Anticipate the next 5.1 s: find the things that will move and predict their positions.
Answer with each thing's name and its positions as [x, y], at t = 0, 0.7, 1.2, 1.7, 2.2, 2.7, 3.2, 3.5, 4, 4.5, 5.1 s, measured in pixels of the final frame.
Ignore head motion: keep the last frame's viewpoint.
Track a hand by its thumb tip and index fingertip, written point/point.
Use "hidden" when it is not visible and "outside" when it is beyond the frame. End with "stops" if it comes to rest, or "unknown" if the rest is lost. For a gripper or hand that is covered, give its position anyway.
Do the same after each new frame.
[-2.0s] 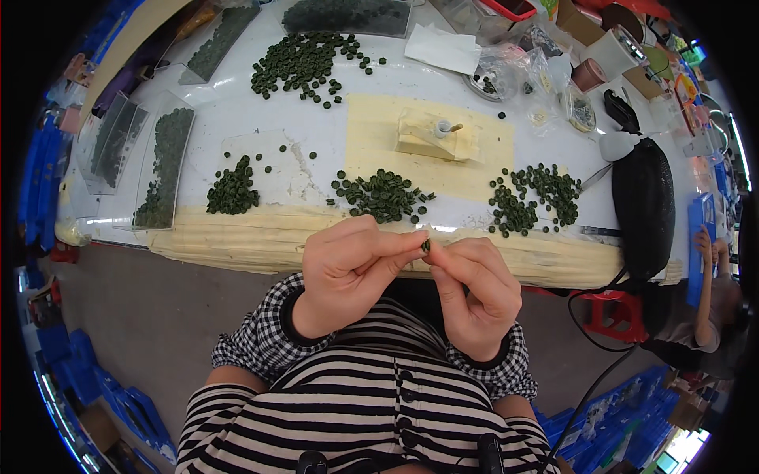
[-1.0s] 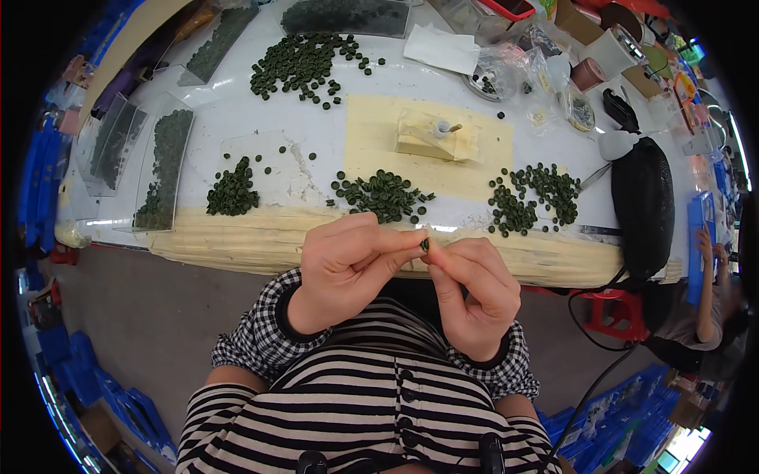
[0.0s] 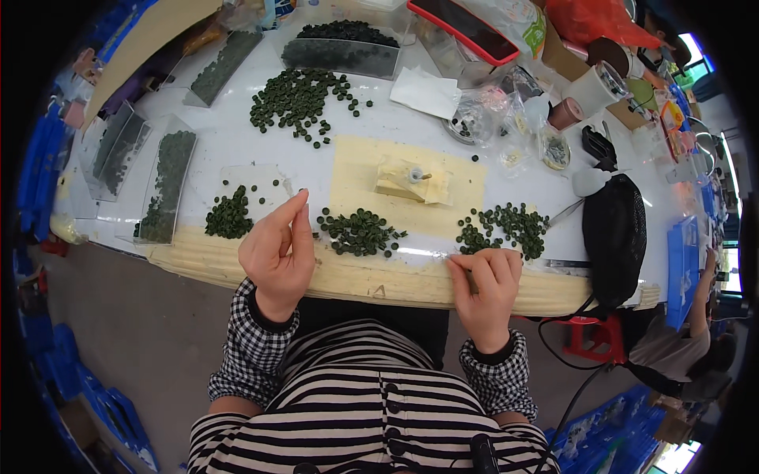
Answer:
small dark green button cap: [454, 266] [446, 271] hidden hidden hidden hidden [430, 245] [419, 246] [411, 243] [402, 244] [400, 239]
left hand: [298, 208]/[299, 190] [310, 227]/[312, 206] [274, 194]/[290, 173] [311, 204]/[332, 212] [363, 211]/[387, 218] [375, 220]/[401, 228] [376, 227]/[395, 234] [376, 236]/[396, 232] [379, 240]/[394, 232] [384, 242]/[392, 245] [386, 240]/[389, 238]
right hand: [455, 264]/[461, 262] [461, 257]/[468, 260] [448, 278]/[453, 274] [444, 267]/[453, 267] [447, 245]/[454, 240] [430, 252]/[430, 234] [432, 253]/[426, 237] [420, 257]/[422, 242] [410, 254]/[415, 241] [404, 255]/[409, 244] [406, 251]/[411, 238]

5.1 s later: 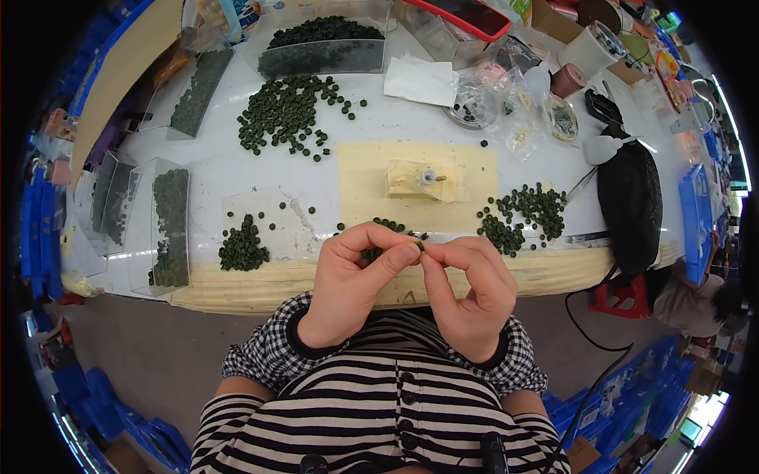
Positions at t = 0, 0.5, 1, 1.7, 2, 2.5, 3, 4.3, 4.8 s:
left hand: [407, 251]/[410, 247] [412, 251]/[413, 232] [411, 256]/[412, 233] [408, 259]/[413, 240] [406, 259]/[411, 241] [410, 258]/[416, 240] [377, 253]/[380, 236] [370, 232]/[400, 223] [382, 233]/[408, 233]
right hand: [429, 258]/[432, 246] [432, 262]/[433, 240] [430, 267]/[429, 245] [426, 267]/[424, 247] [426, 268]/[426, 246] [424, 270]/[422, 248] [435, 259]/[437, 234] [471, 240]/[471, 228] [458, 252]/[459, 238]

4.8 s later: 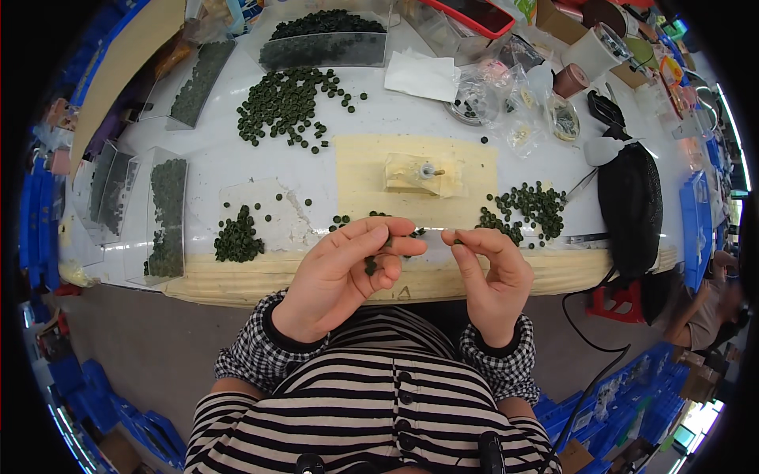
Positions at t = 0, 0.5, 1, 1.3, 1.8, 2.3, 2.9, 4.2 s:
small dark green button cap: [458, 242] [444, 248] [451, 250] [443, 253] [433, 253] [424, 251] [421, 253] [417, 250]
small dark green disc: [388, 243] [394, 241] [401, 240] [404, 243] [408, 246] [419, 252] stops
left hand: [378, 226]/[405, 227] [387, 234]/[409, 237] [388, 240]/[411, 228] [390, 242]/[411, 229] [402, 256]/[410, 236] [407, 264]/[415, 242] stops
right hand: [455, 248]/[457, 233] [444, 256]/[446, 244] [450, 261]/[451, 248] [444, 265]/[446, 251] [433, 265]/[438, 252] [428, 259]/[435, 251] [427, 264]/[432, 251] [424, 275]/[422, 248]

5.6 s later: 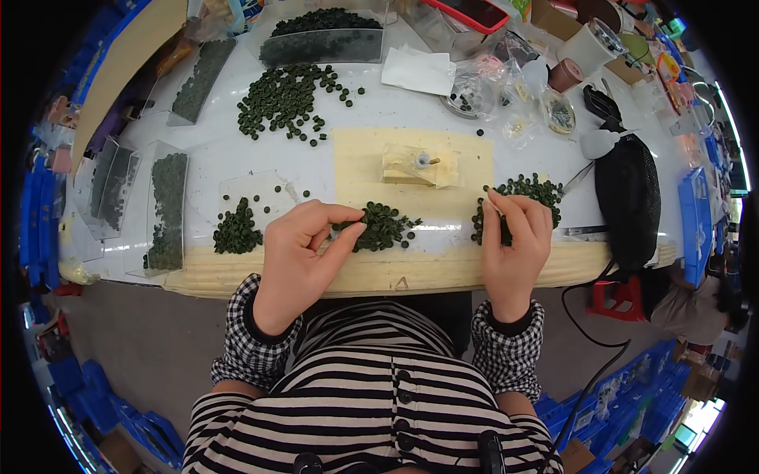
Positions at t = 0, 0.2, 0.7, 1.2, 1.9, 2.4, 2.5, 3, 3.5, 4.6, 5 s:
small dark green button cap: hidden hidden hidden [441, 239] [424, 247] [424, 246] [420, 245] [415, 243] [413, 242] [412, 241] [414, 247]
small dark green disc: hidden hidden hidden hidden [400, 237] [406, 247] [409, 248] [410, 246] [410, 243] [411, 241] [413, 247]
left hand: [354, 232]/[355, 216] [347, 228]/[348, 208] [331, 200]/[358, 191] [366, 209]/[396, 228] [388, 237]/[408, 217] [395, 254]/[406, 236] [401, 257]/[406, 234] [400, 265]/[405, 242] [399, 260]/[402, 242] [403, 254]/[406, 233] [400, 258]/[406, 244]
right hand: [490, 210]/[496, 193] [487, 197]/[492, 189] [460, 222]/[467, 221] [441, 245]/[448, 237] [424, 257]/[427, 239] [423, 256]/[429, 243] [419, 256]/[427, 244] [420, 256]/[424, 244] [422, 257]/[422, 243] [423, 264]/[420, 243] [420, 269]/[418, 252]

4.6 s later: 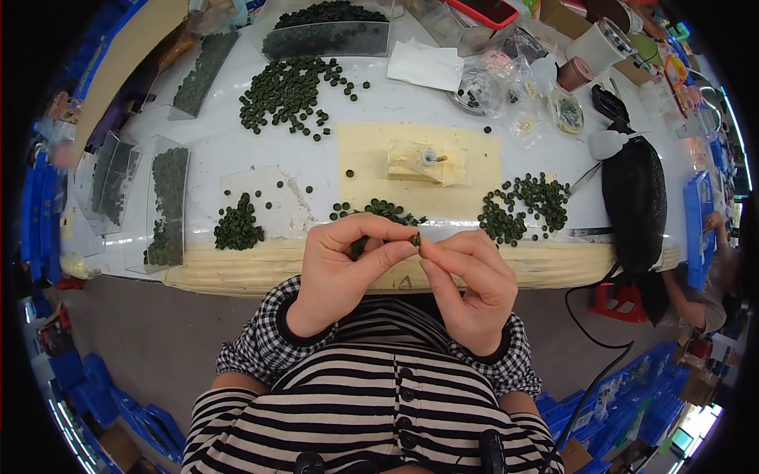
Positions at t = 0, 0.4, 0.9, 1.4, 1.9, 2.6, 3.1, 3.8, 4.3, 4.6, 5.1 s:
small dark green button cap: [416, 239] [418, 246] [416, 243] [417, 257] [404, 259] hidden hidden hidden hidden hidden hidden
small dark green disc: [415, 239] [417, 246] [415, 243] [416, 257] [404, 259] hidden hidden hidden hidden hidden hidden
left hand: [406, 253]/[410, 231] [404, 257]/[410, 243] [406, 251]/[411, 232] [403, 268]/[411, 251] [397, 269]/[400, 253] [309, 205]/[320, 183] [335, 210]/[371, 221] [363, 232]/[372, 226] [345, 217]/[360, 219] [367, 226]/[391, 211] [376, 229]/[397, 218]
right hand: [427, 263]/[424, 243] [424, 268]/[422, 252] [424, 265]/[423, 246] [423, 279]/[423, 261] [442, 272]/[443, 260] [487, 207]/[491, 203] [493, 227]/[494, 226] [464, 225]/[465, 219] [506, 469]/outside [480, 392]/[447, 374] [456, 227]/[463, 222]

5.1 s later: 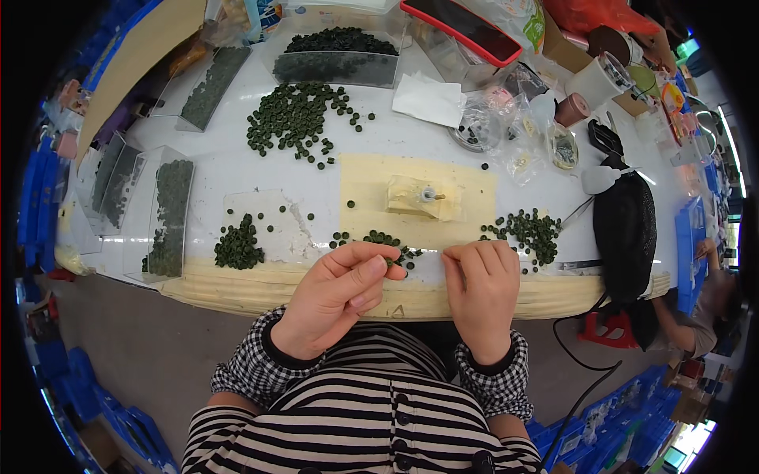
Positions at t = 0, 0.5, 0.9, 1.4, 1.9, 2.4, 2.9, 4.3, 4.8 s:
small dark green button cap: [438, 258] [427, 265] [418, 271] [418, 269] [415, 270] [412, 265] [413, 271] [415, 277] hidden
small dark green disc: [389, 262] [395, 268] [413, 276] [413, 273] [412, 270] [411, 265] [413, 270] [415, 276] hidden
left hand: [373, 260]/[394, 250] [382, 267]/[399, 258] [395, 271]/[409, 268] [396, 270]/[409, 269] [394, 273]/[404, 270] [402, 272]/[408, 256] [402, 282]/[406, 260] [402, 286]/[413, 265] [377, 268]/[383, 255]
right hand: [450, 260]/[456, 255] [450, 260]/[457, 255] [421, 279]/[423, 268] [420, 281]/[424, 270] [416, 279]/[424, 273] [413, 288]/[418, 269] [416, 288]/[415, 269] [418, 295]/[420, 273] [457, 263]/[461, 245]

